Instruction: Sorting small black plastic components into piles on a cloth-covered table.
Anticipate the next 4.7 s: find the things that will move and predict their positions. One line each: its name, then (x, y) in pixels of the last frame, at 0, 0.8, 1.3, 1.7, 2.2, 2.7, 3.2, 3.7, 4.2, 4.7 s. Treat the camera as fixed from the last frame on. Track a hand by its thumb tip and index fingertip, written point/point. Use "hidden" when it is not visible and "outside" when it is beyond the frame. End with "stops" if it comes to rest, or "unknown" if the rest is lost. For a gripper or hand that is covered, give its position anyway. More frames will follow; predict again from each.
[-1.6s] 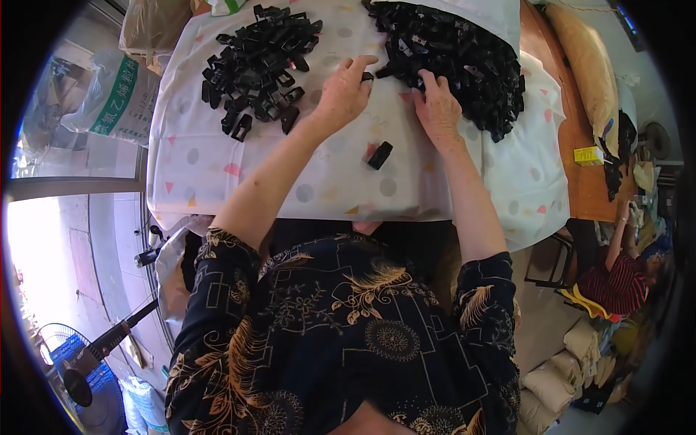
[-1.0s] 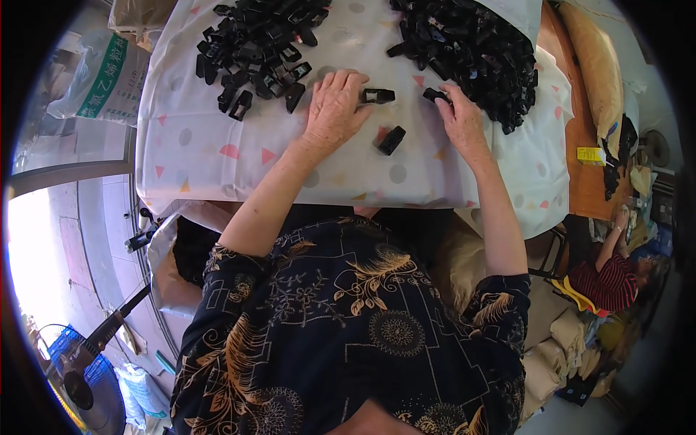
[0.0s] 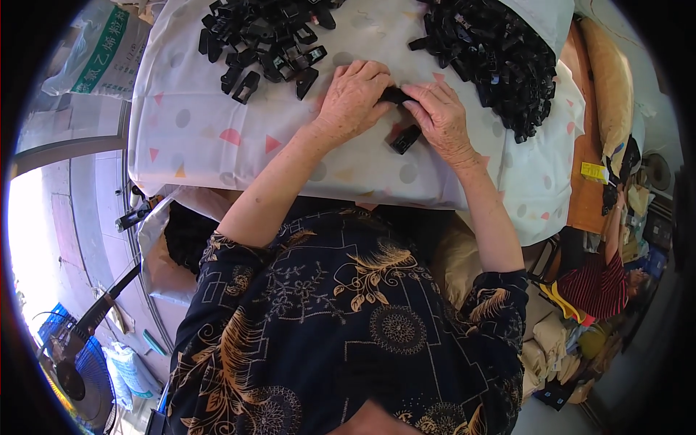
black plastic clip: (394, 95) (395, 121) stops
black plastic clip: (307, 83) (307, 83) (356, 72) (380, 69) (401, 88) (400, 87) (393, 85) (392, 86) (405, 115) (405, 115)
black plastic clip: hidden hidden hidden hidden hidden (314, 57) (314, 57) (314, 57) (314, 57) (350, 48)
small black plastic insert: hidden hidden (445, 55) (448, 89) (436, 91) (425, 84) hidden hidden hidden hidden
small black plastic insert: hidden hidden hidden hidden hidden hidden (420, 45) (420, 45) (423, 45) (429, 95)
left hand: (383, 106)/(388, 84) (378, 113)/(376, 92) (344, 69)/(339, 60) (357, 67)/(373, 52) (379, 90)/(382, 73) (385, 95)/(387, 78) (387, 99)/(389, 79) (389, 101)/(392, 83) (382, 107)/(378, 88) (350, 61)/(346, 43)
right hand: (407, 104)/(405, 89) (446, 80)/(447, 62) (451, 64)/(453, 57) (451, 92)/(451, 76) (444, 99)/(439, 82) (433, 95)/(428, 79) (418, 100)/(409, 87) (421, 111)/(410, 93) (425, 53)/(433, 44) (437, 99)/(434, 88)

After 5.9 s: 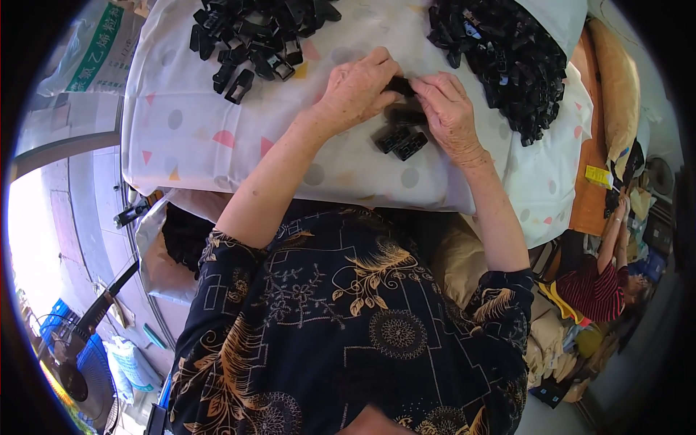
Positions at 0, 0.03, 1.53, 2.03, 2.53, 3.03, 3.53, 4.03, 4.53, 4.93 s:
black plastic clip: (399, 85) (398, 85) (404, 119) stops
black plastic clip: hidden hidden (339, 71) (400, 83) (400, 86) (397, 86) (397, 85) (398, 86) (396, 87) (402, 98)
small black plastic insert: hidden hidden (444, 74) (439, 81) (447, 89) hidden hidden hidden hidden hidden
left hand: (393, 97)/(394, 77) (393, 97)/(394, 77) (327, 77)/(334, 61) (391, 94)/(393, 65) (390, 97)/(391, 77) (392, 98)/(394, 78) (390, 95)/(394, 75) (391, 98)/(393, 76) (396, 95)/(393, 72) (303, 47)/(318, 30)
right hand: (420, 97)/(413, 80) (420, 98)/(413, 81) (448, 82)/(452, 68) (450, 92)/(450, 73) (451, 99)/(442, 78) (424, 96)/(411, 77) (425, 97)/(408, 75) (426, 96)/(409, 74) (428, 101)/(407, 71) (448, 67)/(442, 45)

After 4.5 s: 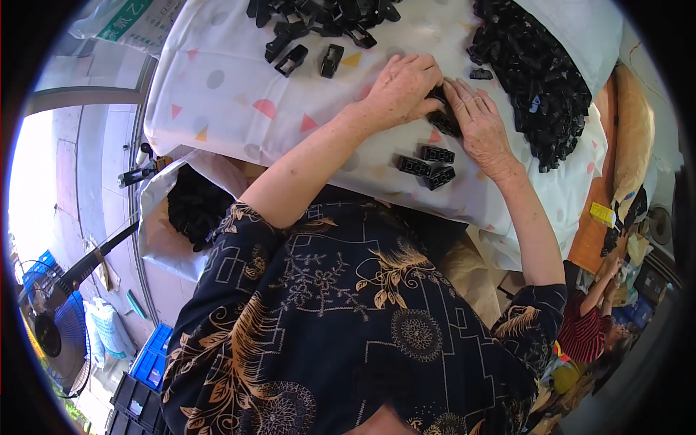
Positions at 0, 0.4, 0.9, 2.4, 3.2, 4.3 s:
black plastic clip: (438, 96) (457, 122) stops
black plastic clip: (361, 36) (370, 39) (428, 69) (432, 76) (429, 83) (444, 114)
small black plastic insert: (481, 74) (477, 72) (476, 93) hidden hidden hidden
left hand: (434, 104)/(435, 82) (355, 40)/(374, 27) (405, 68)/(413, 54) (418, 84)/(422, 63) (422, 96)/(418, 72) (368, 60)/(382, 49)
right hand: (462, 115)/(448, 84) (483, 88)/(482, 66) (476, 99)/(476, 84) (457, 94)/(444, 74) (429, 44)/(424, 22) (482, 87)/(484, 66)

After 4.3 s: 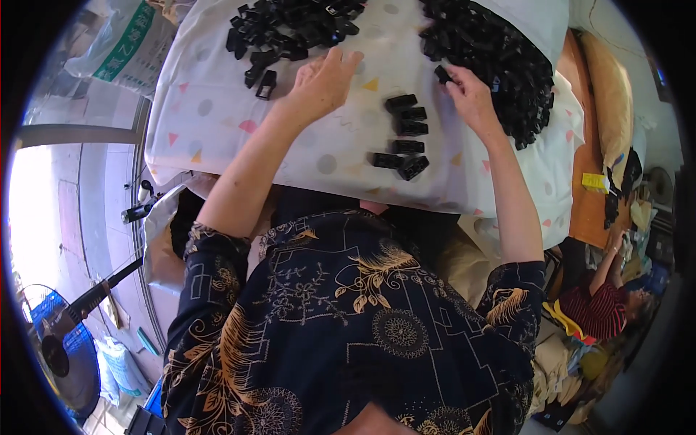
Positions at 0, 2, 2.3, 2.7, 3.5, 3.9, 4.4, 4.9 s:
black plastic clip: hidden hidden hidden (354, 28) (404, 64) (399, 67) (401, 83) (401, 83)
black plastic clip: hidden hidden hidden hidden (339, 51) (339, 51) (355, 49) (397, 64)
small black plastic insert: hidden (433, 52) (444, 65) (448, 90) (416, 78) hidden hidden hidden
small black plastic insert: hidden hidden hidden hidden hidden hidden (428, 30) (435, 72)
left hand: (337, 78)/(349, 66) (357, 70)/(364, 57) (320, 44)/(335, 26) (341, 39)/(345, 22) (395, 87)/(397, 69) (396, 86)/(396, 70) (345, 55)/(346, 44) (390, 74)/(388, 57)
right hand: (450, 84)/(448, 64) (436, 67)/(434, 53) (439, 63)/(444, 56) (449, 96)/(450, 83) (423, 84)/(415, 68) (421, 90)/(410, 72) (417, 46)/(422, 35) (435, 68)/(434, 60)

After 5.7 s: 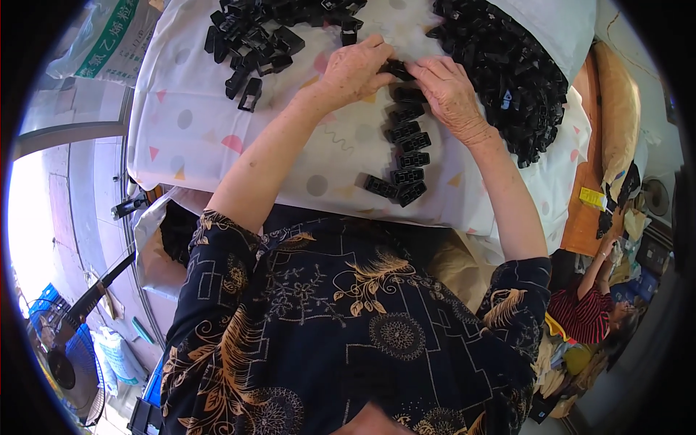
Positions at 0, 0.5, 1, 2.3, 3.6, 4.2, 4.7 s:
black plastic clip: (397, 70) (414, 90) (414, 90) (414, 90) (414, 90) (414, 90) hidden
black plastic clip: (349, 36) (354, 35) (375, 26) (414, 59) (412, 66) (411, 54) (412, 80)
left hand: (389, 78)/(391, 59) (352, 38)/(375, 28) (365, 33)/(371, 19) (408, 67)/(413, 51) (404, 78)/(408, 57) (387, 65)/(385, 44) (393, 127)/(415, 99)
right hand: (424, 81)/(411, 66) (456, 66)/(440, 46) (466, 60)/(455, 42) (424, 132)/(431, 122) (437, 78)/(424, 61) (430, 66)/(403, 42) (416, 93)/(396, 71)

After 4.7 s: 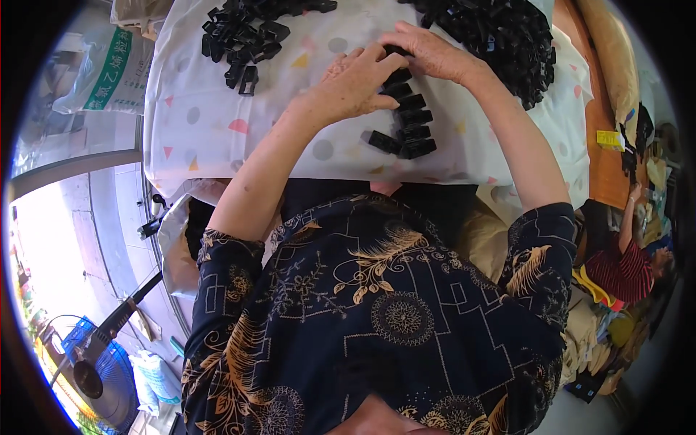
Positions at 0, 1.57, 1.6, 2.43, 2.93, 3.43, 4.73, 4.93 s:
black plastic clip: (384, 142) (384, 142) (352, 141) hidden hidden hidden hidden hidden
bunch of black plastic clips: (406, 103) (387, 107) (387, 106) (349, 103) hidden hidden hidden hidden
left hand: (386, 98)/(401, 67) (319, 148)/(319, 119) (338, 139)/(340, 110) (333, 82)/(349, 75) (213, 241)/(203, 231) (220, 29)/(207, 24) (243, 31)/(233, 29) (241, 32)/(231, 29)
right hand: (404, 64)/(378, 47) (373, 145)/(372, 96) (380, 141)/(378, 91) (331, 109)/(336, 88) (238, 236)/(216, 210) (330, 21)/outside (471, 13)/outside (497, 3)/outside

